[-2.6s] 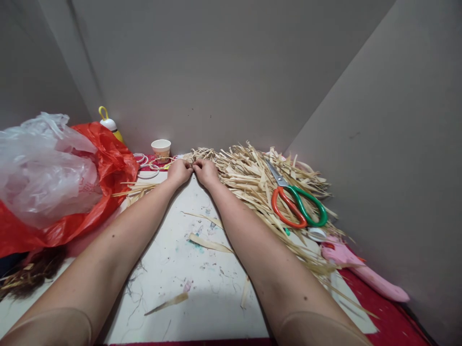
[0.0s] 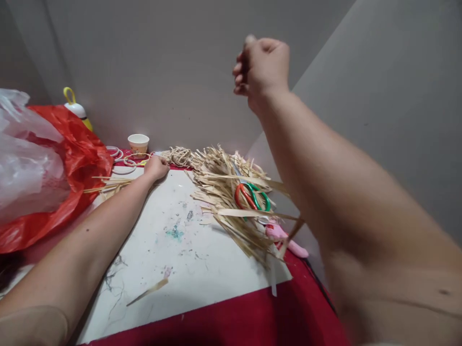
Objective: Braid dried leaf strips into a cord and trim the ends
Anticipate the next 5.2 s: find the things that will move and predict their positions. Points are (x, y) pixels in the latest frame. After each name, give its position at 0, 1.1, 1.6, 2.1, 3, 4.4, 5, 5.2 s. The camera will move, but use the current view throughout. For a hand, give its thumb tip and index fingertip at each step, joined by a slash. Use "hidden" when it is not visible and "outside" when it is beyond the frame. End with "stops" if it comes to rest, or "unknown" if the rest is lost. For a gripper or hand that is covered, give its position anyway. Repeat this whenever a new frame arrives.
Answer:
scissors with orange and green handles: (249, 192) (249, 192) (249, 192) (258, 188) (276, 179) (179, 172) (179, 176) (177, 179)
right hand: (239, 52)/(237, 66) (281, 104)/(278, 120) (216, 111)/(203, 122) (197, 156)/(201, 164) (267, 186)/(272, 187) (178, 179)/(187, 180) stops

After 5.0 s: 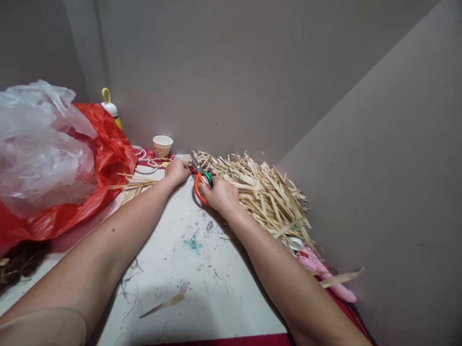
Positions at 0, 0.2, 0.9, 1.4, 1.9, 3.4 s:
scissors with orange and green handles: (201, 179) (198, 182) (200, 181) (207, 174) (203, 174) (213, 173)
right hand: (201, 183)/(210, 185) (200, 185)/(210, 187) (202, 185)/(211, 187) (204, 181)/(214, 183) (203, 181)/(212, 183) (212, 176)/(214, 183)

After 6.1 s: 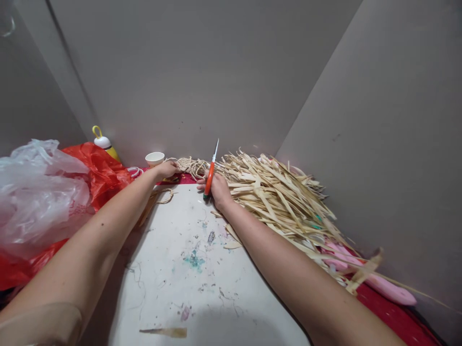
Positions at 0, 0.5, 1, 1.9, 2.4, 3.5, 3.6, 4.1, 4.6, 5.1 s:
braided leaf cord: (182, 170) (190, 176) (191, 178) (181, 173) (180, 170) (180, 123) (182, 123) (180, 117) (176, 104) (174, 107)
left hand: (182, 173)/(181, 172) (186, 177)/(186, 177) (187, 178)/(187, 176) (179, 179)/(179, 182) (179, 176)/(178, 179) (182, 124)/(178, 124) (180, 125)/(178, 126) (177, 123)/(182, 124) (175, 108)/(180, 110) (172, 101)/(175, 102)

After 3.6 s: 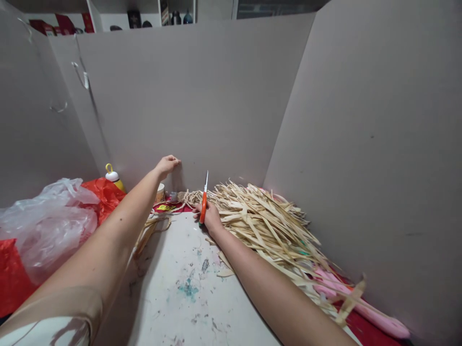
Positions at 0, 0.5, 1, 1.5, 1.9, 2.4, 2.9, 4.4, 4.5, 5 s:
scissors with orange and green handles: (204, 202) (202, 202) (203, 201) (203, 200) (203, 201) (204, 200) hidden (201, 216) (199, 218) (202, 216)
braided leaf cord: (180, 161) (178, 157) (176, 147) (174, 150) (175, 151) (189, 188) (184, 208) (188, 210) stops
left hand: (179, 163)/(177, 164) (176, 161)/(181, 162) (175, 150)/(178, 151) (172, 146)/(174, 147) (174, 152)/(176, 154) (187, 180)/(187, 184) (184, 210)/(185, 212) (187, 214)/(188, 214) stops

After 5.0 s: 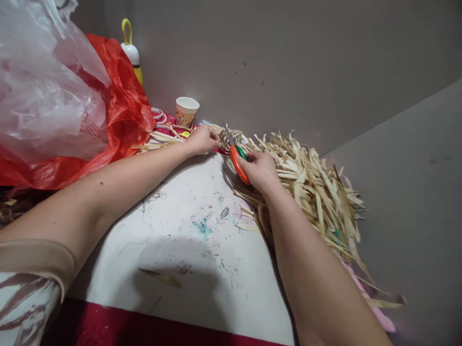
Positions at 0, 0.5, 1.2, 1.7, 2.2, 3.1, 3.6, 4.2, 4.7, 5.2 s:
scissors with orange and green handles: (237, 157) (236, 160) (226, 162) (231, 155) (222, 161) (233, 152) (231, 153) (230, 154) (233, 151) (221, 155)
left hand: (219, 145)/(217, 149) (216, 151)/(215, 153) stops
right hand: (233, 157)/(239, 168) (230, 158)/(239, 170) (223, 162)/(233, 173) (226, 159)/(235, 168) (224, 161)/(233, 168) (228, 157)/(238, 164) (227, 157)/(237, 164) (228, 157)/(236, 165) (229, 155)/(237, 161) (224, 157)/(232, 163)

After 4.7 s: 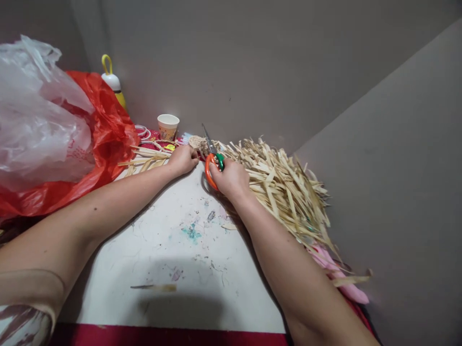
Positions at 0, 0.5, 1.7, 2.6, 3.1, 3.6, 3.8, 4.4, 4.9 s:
scissors with orange and green handles: (213, 161) (203, 165) (214, 156) (203, 166) (217, 156) (213, 160) (204, 168) (211, 161) (206, 166)

